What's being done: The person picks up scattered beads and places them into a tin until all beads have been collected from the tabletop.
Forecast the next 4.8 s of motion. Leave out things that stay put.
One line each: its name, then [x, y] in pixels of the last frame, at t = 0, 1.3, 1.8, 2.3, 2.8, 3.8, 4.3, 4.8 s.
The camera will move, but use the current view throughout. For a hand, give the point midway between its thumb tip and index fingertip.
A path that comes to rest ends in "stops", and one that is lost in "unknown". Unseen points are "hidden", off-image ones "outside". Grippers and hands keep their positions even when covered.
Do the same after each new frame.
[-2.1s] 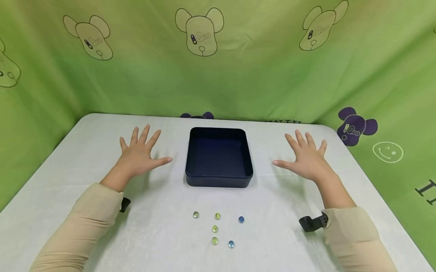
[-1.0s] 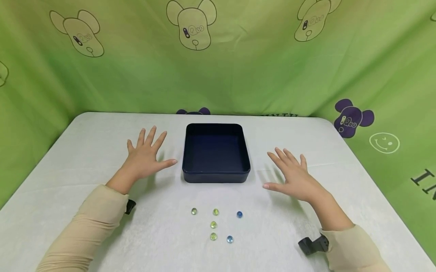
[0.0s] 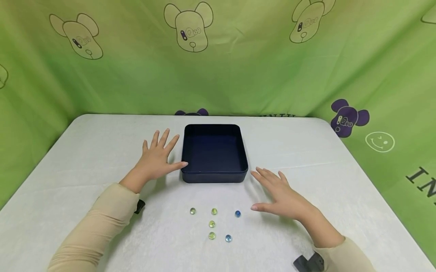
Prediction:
dark blue glass bead: [238, 214] [238, 214] [238, 214] [238, 214] [238, 214] [237, 211] [237, 207] [237, 197]

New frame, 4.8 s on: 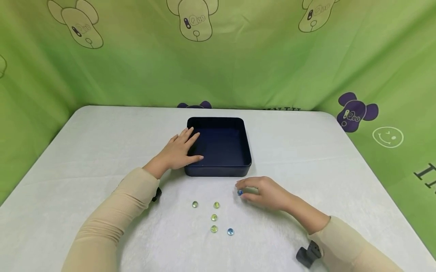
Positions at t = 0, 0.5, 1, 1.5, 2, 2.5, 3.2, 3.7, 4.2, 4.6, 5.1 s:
dark blue glass bead: [240, 193] [239, 182] [237, 169] [232, 157] [230, 148] [227, 142] [222, 138] [217, 138] [215, 143] [215, 149] [215, 150]
right hand: [251, 193] [250, 183] [248, 170] [243, 158] [240, 147] [238, 143] [233, 138] [227, 139] [225, 144] [225, 149] [226, 150]

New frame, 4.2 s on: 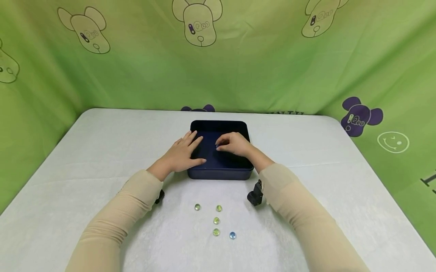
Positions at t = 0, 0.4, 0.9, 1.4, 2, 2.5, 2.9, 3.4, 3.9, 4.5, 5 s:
right hand: [227, 147] [228, 152] [229, 153] [228, 153] [231, 149] [235, 150] [237, 152] [240, 154] [244, 162] [247, 177] [246, 191]

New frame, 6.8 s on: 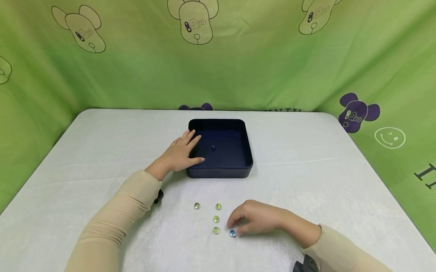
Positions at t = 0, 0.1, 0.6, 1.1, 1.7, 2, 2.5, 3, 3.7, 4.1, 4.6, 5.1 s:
light blue glass bead: [232, 233] [232, 233] [233, 234] [233, 234] [232, 232] [232, 230] [233, 217] [233, 207] [234, 192] [234, 182] [233, 172] [230, 162]
right hand: [243, 232] [243, 233] [243, 235] [243, 235] [242, 234] [241, 230] [244, 218] [243, 208] [246, 192] [247, 183] [245, 172] [242, 163]

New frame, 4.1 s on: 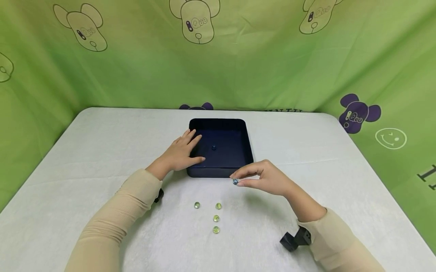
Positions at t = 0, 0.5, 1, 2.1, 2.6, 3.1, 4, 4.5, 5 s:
light blue glass bead: [235, 181] [233, 171] [231, 161] [223, 149] [220, 146] [218, 149] [219, 152] stops
right hand: [248, 183] [246, 171] [243, 162] [233, 150] [230, 147] [228, 149] [229, 153] stops

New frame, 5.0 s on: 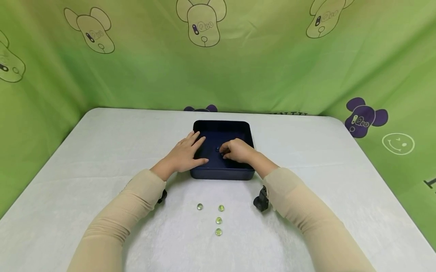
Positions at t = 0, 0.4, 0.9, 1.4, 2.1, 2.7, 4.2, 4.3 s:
right hand: [233, 155] [235, 153] [241, 152] [247, 155] [246, 166] [245, 178] [233, 202] [233, 203]

